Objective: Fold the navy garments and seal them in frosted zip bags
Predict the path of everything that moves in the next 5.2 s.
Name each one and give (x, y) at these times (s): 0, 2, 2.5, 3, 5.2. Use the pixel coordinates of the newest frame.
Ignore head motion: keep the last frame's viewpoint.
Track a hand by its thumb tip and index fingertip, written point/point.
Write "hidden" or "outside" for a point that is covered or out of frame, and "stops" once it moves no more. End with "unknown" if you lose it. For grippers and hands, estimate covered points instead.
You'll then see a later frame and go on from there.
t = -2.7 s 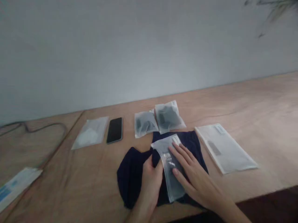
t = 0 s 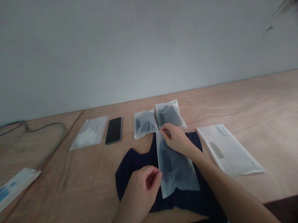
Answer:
navy boxer shorts: (150, 160) (150, 160) (159, 166) (168, 171) (175, 172)
frosted zip bag: (176, 166) (147, 122) (150, 120) stops
small folded dark garment: (175, 164) (146, 121) (149, 120) stops
right hand: (163, 131)/(162, 134) (152, 139)/(149, 126) unknown

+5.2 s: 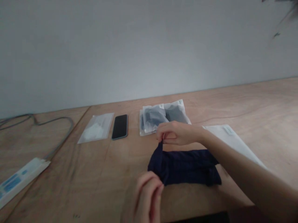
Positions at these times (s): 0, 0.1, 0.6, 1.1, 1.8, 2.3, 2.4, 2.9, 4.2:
navy boxer shorts: (182, 166) (186, 165) (186, 168) (170, 165) (181, 165) (162, 168) (163, 168) (162, 169) (155, 173)
frosted zip bag: (231, 144) (231, 144) (231, 144) (231, 144) (231, 144) (231, 144) (231, 144) (229, 144) (187, 151)
left hand: (165, 190)/(171, 185) (180, 189)/(186, 186) (163, 187)/(159, 179) (152, 182)/(152, 175) (169, 177)/(171, 163) (151, 182)/(161, 166) (153, 181)/(164, 167) (143, 176)/(144, 162) (147, 173)/(144, 166)
right hand: (165, 141)/(160, 145) (176, 143)/(172, 147) (164, 151)/(166, 151) (160, 143)/(158, 142) (194, 163)/(186, 151) (175, 173)/(162, 166) (177, 175)/(164, 168) (205, 142)/(207, 137) (193, 160)/(176, 157)

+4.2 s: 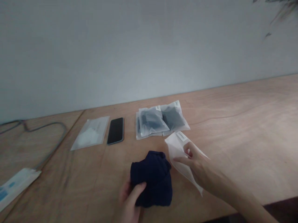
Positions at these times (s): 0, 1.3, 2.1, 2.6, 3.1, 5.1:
navy boxer shorts: (153, 180) (165, 175) (160, 167) (166, 174) (176, 172) (174, 168)
frosted zip bag: (185, 156) (166, 152) (174, 157) (176, 169) stops
left hand: (144, 180)/(142, 172) (160, 173)/(161, 165) (167, 166)/(161, 162) (158, 164)/(161, 165) (180, 166)/(176, 166) unknown
right hand: (192, 163)/(174, 161) (177, 169)/(166, 162) (179, 180)/(180, 184) (181, 171)/(180, 169) (179, 171)/(172, 153) (170, 163)/(166, 145)

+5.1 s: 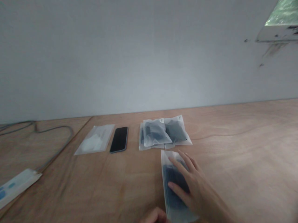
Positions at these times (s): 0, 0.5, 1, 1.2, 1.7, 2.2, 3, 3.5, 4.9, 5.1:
navy boxer shorts: (176, 183) (173, 142) (165, 132) (164, 132) (167, 130) (167, 130) (165, 131) (177, 176) (177, 187) (175, 187)
frosted zip bag: (177, 185) (173, 140) (166, 131) (165, 131) (167, 130) (167, 130) (165, 131) (178, 176) (177, 188) (175, 187)
right hand: (172, 177)/(169, 157) (177, 145)/(168, 132) (160, 132)/(160, 126) (160, 130)/(160, 125) (176, 189)/(166, 168) (176, 188)/(164, 170) (168, 145)/(161, 131) (187, 204)/(174, 183) (184, 203)/(179, 180) (179, 199)/(174, 175)

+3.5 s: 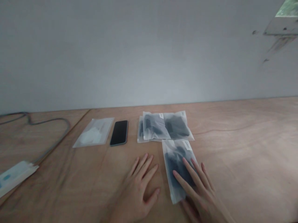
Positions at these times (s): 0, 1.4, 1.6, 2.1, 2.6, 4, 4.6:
navy boxer shorts: (179, 168) (179, 179) (177, 179) (166, 184) (191, 180) (176, 179) (157, 184)
frosted zip bag: (180, 168) (180, 180) (178, 179) (184, 179) (236, 168) (245, 169) (245, 169)
left hand: (155, 188)/(160, 167) (160, 175)/(161, 179) (168, 184)/(168, 185) (159, 179)/(158, 179) (176, 178)/(172, 163) (171, 201)/(179, 191) (118, 201)/(119, 190)
right hand: (187, 195)/(176, 175) (186, 194)/(181, 173) (180, 191)/(176, 168) (180, 184)/(174, 165) (233, 166)/(226, 153) (174, 162)/(168, 161) (130, 167)/(129, 165)

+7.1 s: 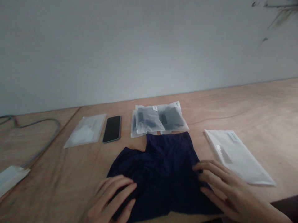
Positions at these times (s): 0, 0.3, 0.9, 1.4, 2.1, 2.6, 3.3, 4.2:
frosted zip bag: (149, 119) (149, 119) (149, 119) (153, 124) (191, 159) (192, 163) (188, 169) (207, 159)
small folded dark garment: (148, 119) (148, 119) (148, 119) (152, 124) (190, 158) (190, 163) (187, 167) (166, 168)
left hand: (125, 198)/(136, 186) (144, 187)/(147, 161) (146, 190)/(153, 174) (150, 194)/(157, 181) (193, 187)/(193, 200) (182, 163)/(177, 175) (172, 173)/(171, 176) (168, 165)/(167, 163)
right hand: (202, 188)/(192, 181) (185, 177)/(174, 156) (173, 140)/(168, 130) (171, 127)/(157, 123) (212, 192)/(197, 185) (207, 198)/(194, 200) (196, 166)/(189, 149) (214, 158)/(207, 144)

